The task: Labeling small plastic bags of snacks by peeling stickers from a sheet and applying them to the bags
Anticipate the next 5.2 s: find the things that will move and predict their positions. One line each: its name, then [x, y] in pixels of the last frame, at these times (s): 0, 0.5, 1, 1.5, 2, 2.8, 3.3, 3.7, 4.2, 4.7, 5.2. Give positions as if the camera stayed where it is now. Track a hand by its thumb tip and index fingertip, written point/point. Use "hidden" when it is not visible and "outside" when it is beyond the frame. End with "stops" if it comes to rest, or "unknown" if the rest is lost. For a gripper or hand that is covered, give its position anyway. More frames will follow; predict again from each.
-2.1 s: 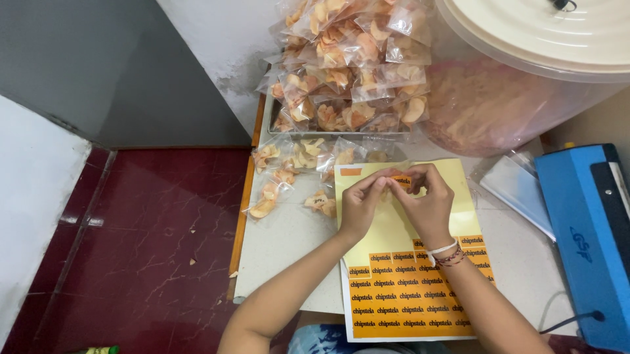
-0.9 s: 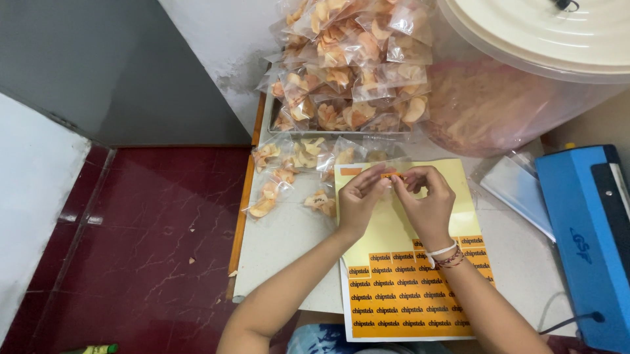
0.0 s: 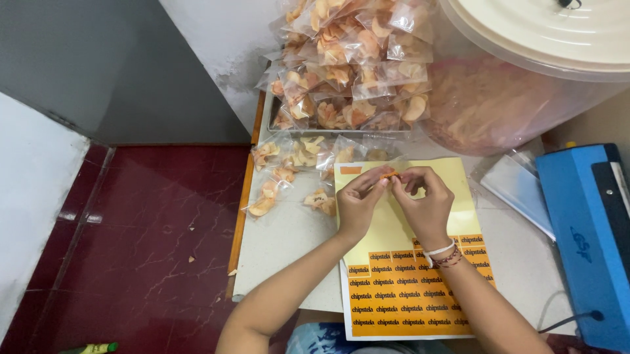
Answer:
left hand: [391, 181]/[387, 166] [389, 181]/[386, 165] [386, 178]/[380, 160] [380, 176]/[374, 157] [380, 172]/[375, 155] [382, 172]/[385, 164] [378, 170]/[383, 164] [379, 174]/[383, 166] [388, 174]/[392, 166] [384, 175]/[387, 167] [374, 173]/[377, 166]
right hand: [396, 177]/[403, 176] [397, 177]/[402, 175] [396, 175]/[412, 165] [397, 177]/[399, 165] [396, 182]/[396, 165] [394, 177]/[396, 170] [398, 177]/[395, 169] [405, 178]/[402, 165] [403, 172]/[405, 165] [418, 167]/[413, 153] [425, 160]/[413, 153]

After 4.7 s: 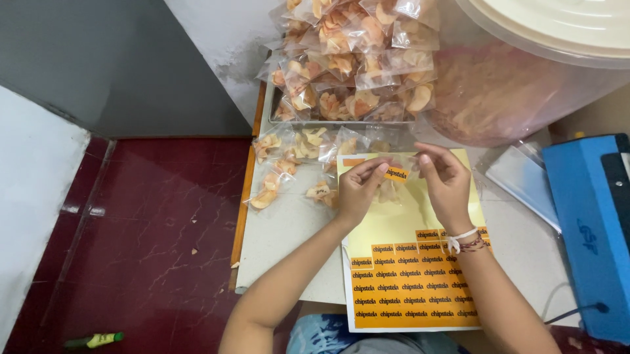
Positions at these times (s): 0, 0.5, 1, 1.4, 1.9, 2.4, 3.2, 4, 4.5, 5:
small clear bag of pale chips: [393, 183] [389, 178] [391, 179] [391, 176] [503, 155] [518, 173] stops
orange chipstela sticker: [396, 174] [391, 169] [391, 171] [392, 168] [505, 144] [515, 161] stops
yellow sheet of orange stickers: [416, 238] [416, 238] [416, 238] [416, 238] [427, 249] [405, 245] stops
left hand: [388, 165]/[391, 157] [378, 163]/[380, 156] [380, 164]/[383, 157] [372, 163]/[380, 156] [410, 209]/[413, 190] [390, 209]/[393, 195] [462, 232]/[454, 194] [479, 249]/[494, 198] [446, 236]/[453, 228] [380, 293]/[389, 281]
right hand: [422, 157]/[417, 143] [430, 150]/[418, 142] [395, 169]/[398, 161] [403, 167]/[404, 153] [524, 146]/[543, 135] [559, 162]/[571, 141] [477, 207]/[481, 205] [495, 245]/[485, 236] [451, 248]/[455, 234] [390, 311]/[373, 295]

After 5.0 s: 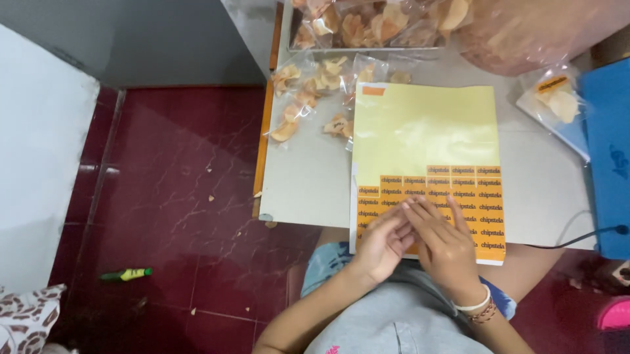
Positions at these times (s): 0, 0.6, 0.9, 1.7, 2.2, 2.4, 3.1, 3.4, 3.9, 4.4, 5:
left hand: [403, 212]/[413, 202] [348, 203]/[339, 186] [353, 201]/[358, 190] [352, 200]/[358, 191] [349, 186]/[340, 177] [354, 191]/[349, 182] [371, 189]/[373, 175] [387, 193]/[389, 182] [407, 216]/[410, 207] [396, 203]/[400, 194] [397, 196]/[396, 187]
right hand: [416, 221]/[400, 206] [358, 189]/[358, 175] [362, 188]/[354, 173] [375, 192]/[371, 172] [359, 208]/[361, 176] [354, 208]/[355, 178] [381, 181]/[379, 172] [401, 199]/[390, 195] [407, 220]/[408, 211] [409, 203]/[397, 202] [405, 207]/[402, 198]

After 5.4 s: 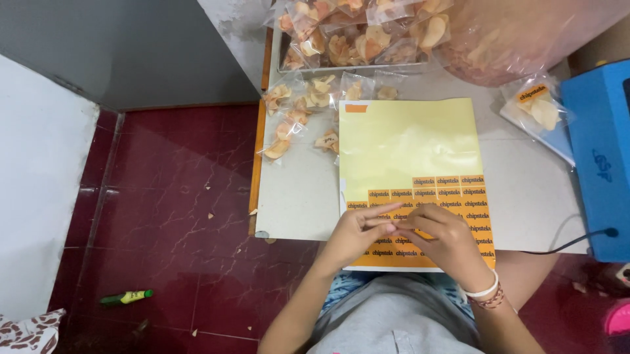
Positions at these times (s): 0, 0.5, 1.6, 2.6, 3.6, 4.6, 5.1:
left hand: [397, 228]/[403, 204] [358, 200]/[354, 177] [352, 199]/[356, 182] [363, 189]/[364, 172] [378, 197]/[363, 172] [380, 198]/[378, 181] [380, 198]/[379, 180]
right hand: [400, 229]/[400, 225] [456, 189]/[454, 178] [598, 249]/[610, 237] [388, 186]/[378, 179] [392, 182]/[379, 177] [435, 165]/[422, 165] [435, 166]/[425, 169]

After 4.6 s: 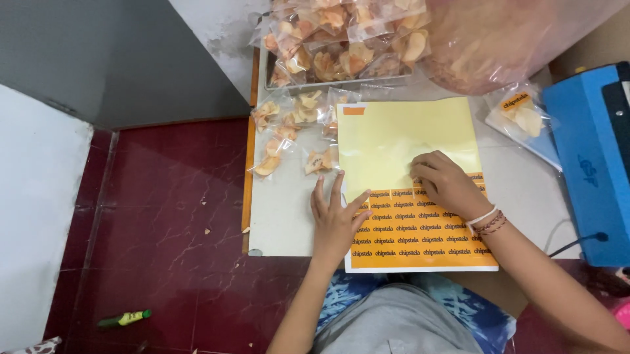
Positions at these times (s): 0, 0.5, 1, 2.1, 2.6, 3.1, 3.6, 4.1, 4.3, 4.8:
small clear bag of orange chips: [321, 160] [321, 160] [321, 160] [318, 158] [315, 133] [385, 108] [394, 117] [391, 126] [392, 128] [395, 112]
orange chipstela sticker: [418, 183] [418, 183] [425, 178] [436, 157] [425, 136] [427, 81] [422, 78] [426, 77] [436, 70] [425, 73]
left hand: [371, 213]/[369, 195] [371, 213]/[369, 194] [371, 213]/[369, 195] [325, 176]/[323, 148] [308, 136]/[311, 122] [370, 107]/[367, 85] [390, 115]/[382, 104] [384, 115]/[378, 92] [387, 118]/[381, 96] [344, 113]/[351, 95]
right hand: [424, 176]/[412, 177] [425, 177]/[415, 181] [430, 182]/[416, 178] [437, 159]/[437, 135] [441, 140]/[435, 119] [426, 90]/[420, 75] [413, 98]/[415, 96] [430, 87]/[450, 55] [429, 88]/[447, 64] [414, 97]/[417, 91]

